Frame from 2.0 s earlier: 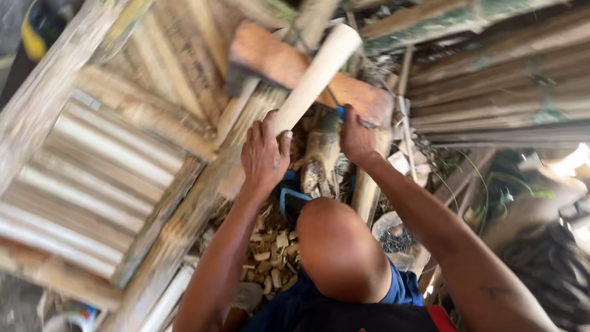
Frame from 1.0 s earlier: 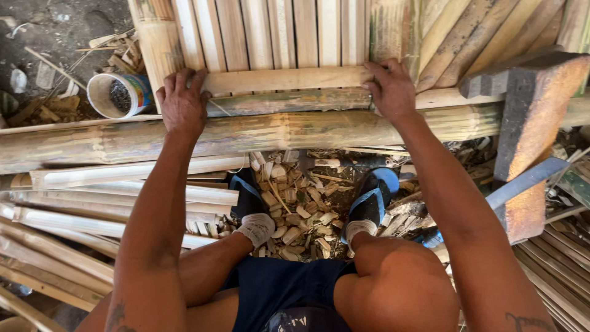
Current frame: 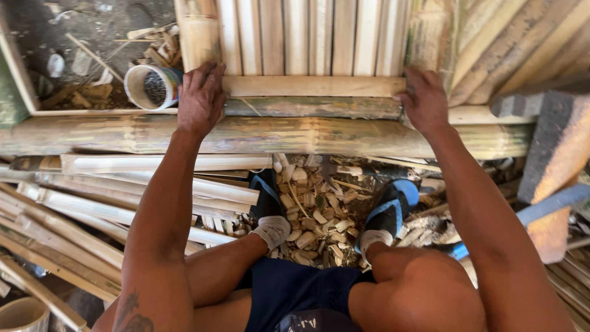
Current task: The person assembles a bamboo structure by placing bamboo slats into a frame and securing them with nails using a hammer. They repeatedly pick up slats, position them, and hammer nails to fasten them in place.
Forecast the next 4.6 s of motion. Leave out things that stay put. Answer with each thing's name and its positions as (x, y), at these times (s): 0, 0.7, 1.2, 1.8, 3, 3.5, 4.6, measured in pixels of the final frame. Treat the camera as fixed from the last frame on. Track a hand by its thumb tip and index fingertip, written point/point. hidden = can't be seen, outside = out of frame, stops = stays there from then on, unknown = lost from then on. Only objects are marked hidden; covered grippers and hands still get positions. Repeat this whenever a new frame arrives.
pale bamboo slat: (313, 87) (307, 103) (307, 103) (295, 101) (302, 100) stops
claw hammer: (348, 170) (355, 171) (363, 158) (449, 126) (437, 118) (414, 116) (414, 113)
left hand: (219, 94)/(218, 69) (170, 88)/(166, 85) (263, 75)/(271, 70) (396, 95)/(396, 91) (358, 102)/(361, 86) stops
right hand: (397, 94)/(408, 66) (375, 181)/(367, 169) (377, 175)/(378, 169) (450, 152)/(461, 119) (440, 146)/(440, 109) (422, 135)/(416, 103) (422, 139)/(420, 108)

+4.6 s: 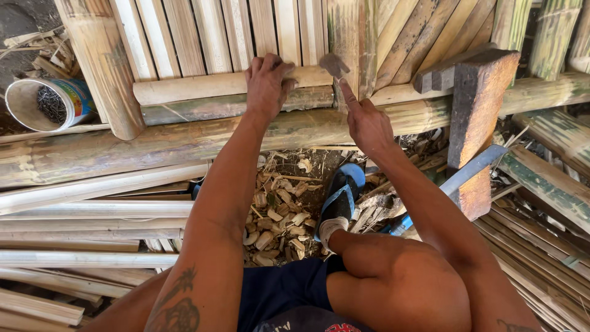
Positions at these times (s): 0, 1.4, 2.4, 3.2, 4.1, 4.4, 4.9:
pale bamboo slat: (232, 85) (227, 77) (228, 80) (228, 80) (225, 78) (222, 75) (218, 73)
claw hammer: (345, 88) (272, 90) (191, 106) (197, 102) (156, 87) (170, 81) (163, 85)
left hand: (294, 83)/(293, 65) (152, 94)/(147, 71) (49, 99)/(49, 100) (121, 68)/(122, 67) (140, 82)/(132, 76) (147, 85)/(134, 77) (164, 89)/(92, 46)
right hand: (355, 115)/(349, 85) (288, 115)/(274, 81) (203, 129)/(188, 94) (207, 129)/(198, 94) (167, 120)/(155, 80) (178, 115)/(174, 77) (159, 114)/(157, 75)

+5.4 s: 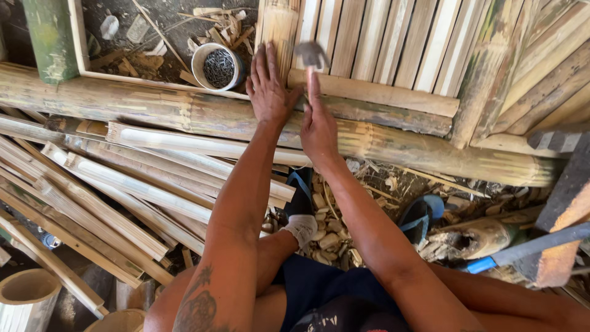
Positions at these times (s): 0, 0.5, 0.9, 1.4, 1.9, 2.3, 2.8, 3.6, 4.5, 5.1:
pale bamboo slat: (372, 93) (372, 93) (372, 93) (372, 93) (372, 93) (362, 80) (356, 80) (362, 78) (382, 77) (381, 84)
claw hammer: (313, 81) (326, 98) (326, 96) (345, 106) (469, 118) (487, 121) (464, 110) (488, 102) (487, 94) (452, 106)
left hand: (303, 90)/(265, 42) (202, 63)/(203, 63) (212, 81)/(208, 77) (218, 68)/(218, 67) (459, 75)/(459, 69) (457, 91)/(456, 83) (451, 91)/(454, 78) (443, 91)/(462, 57) (429, 86)/(435, 69) (394, 76)/(410, 60)
right hand: (306, 118)/(317, 81) (320, 124)/(328, 91) (323, 123)/(336, 96) (346, 128)/(364, 99) (472, 144)/(496, 114) (491, 145)/(518, 115) (472, 139)/(487, 106) (494, 131)/(505, 94) (497, 126)/(500, 90) (463, 130)/(470, 101)

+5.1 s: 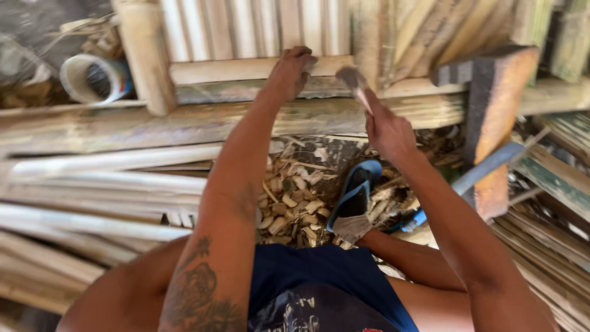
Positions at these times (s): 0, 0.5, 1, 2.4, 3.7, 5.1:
brownish bamboo slat: hidden hidden hidden (139, 117) (334, 54) (331, 52)
claw hammer: (363, 97) (315, 141) (280, 134) hidden (318, 160) (318, 160)
long white bamboo slat: (138, 160) (138, 160) (128, 138) (145, 174) stops
left hand: (305, 75)/(316, 58) (85, 63)/(89, 58) (162, 136)/(166, 117) (149, 115)/(137, 128) (348, 68)/(363, 40) (386, 70)/(382, 46)
right hand: (369, 117)/(368, 89) (308, 156)/(306, 145) (256, 158)/(253, 149) (262, 157)/(257, 149) (418, 68)/(434, 56) (494, 138)/(493, 129)

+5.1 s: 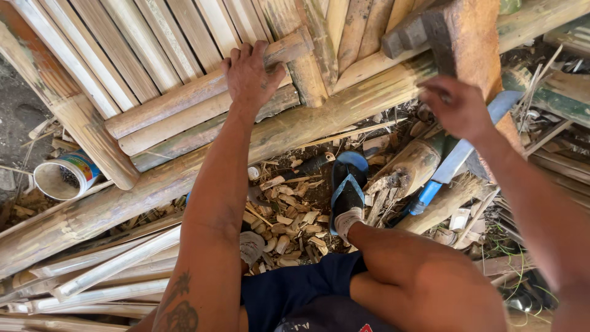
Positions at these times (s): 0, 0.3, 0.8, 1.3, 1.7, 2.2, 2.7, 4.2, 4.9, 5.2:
brownish bamboo slat: (210, 85) (263, 84) (406, 110) (420, 116) (445, 124) (531, 155) (508, 158) (199, 106) (189, 114) (195, 113)
blue-handled machete: (466, 148) (466, 142) (498, 97) (487, 89) (498, 90) (573, 130) (550, 127) (444, 190) stops
left hand: (277, 73)/(263, 51) (312, 71)/(302, 47) (465, 117)/(455, 92) (466, 120)/(463, 92) (382, 126)/(397, 100) (429, 169)/(425, 161) (424, 172)/(425, 161) (221, 97)/(210, 97) (136, 147)/(129, 131) (139, 146)/(132, 129)
right hand: (424, 96)/(423, 85) (428, 191)/(447, 187) (463, 167)/(477, 155) (454, 155)/(465, 143) (460, 149)/(475, 144) (509, 165)/(518, 164) (494, 169)/(507, 169) (334, 112)/(335, 85) (287, 85)/(281, 65) (291, 86)/(286, 66)

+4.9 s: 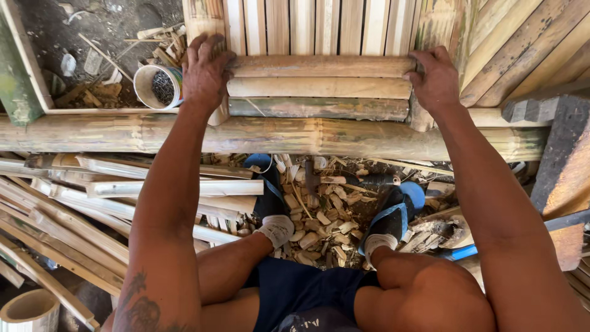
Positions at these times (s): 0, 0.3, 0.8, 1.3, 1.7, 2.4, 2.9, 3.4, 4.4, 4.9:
brownish bamboo slat: (319, 66) (323, 68) (321, 65) (318, 75) (318, 75) (318, 75) (311, 73) (311, 72) (314, 82) (314, 88)
claw hammer: (332, 180) (332, 180) (332, 180) (332, 180) (332, 180) (434, 154) (466, 91) (446, 84) (449, 97) (428, 98)
left hand: (231, 80)/(233, 61) (234, 80)/(235, 60) (228, 82)/(232, 61) (167, 76)/(166, 70) (173, 99)/(166, 96) (386, 67)/(387, 64) (424, 69)/(418, 59) (422, 70)/(417, 55) (384, 85)/(384, 63) (382, 85)/(384, 63)
right hand: (405, 76)/(411, 54) (407, 78)/(413, 57) (409, 73)/(413, 49) (393, 82)/(401, 57) (359, 194)/(355, 178) (443, 170)/(438, 151) (474, 127)/(478, 83) (461, 126)/(454, 81) (458, 128)/(453, 86) (455, 128)/(432, 90)

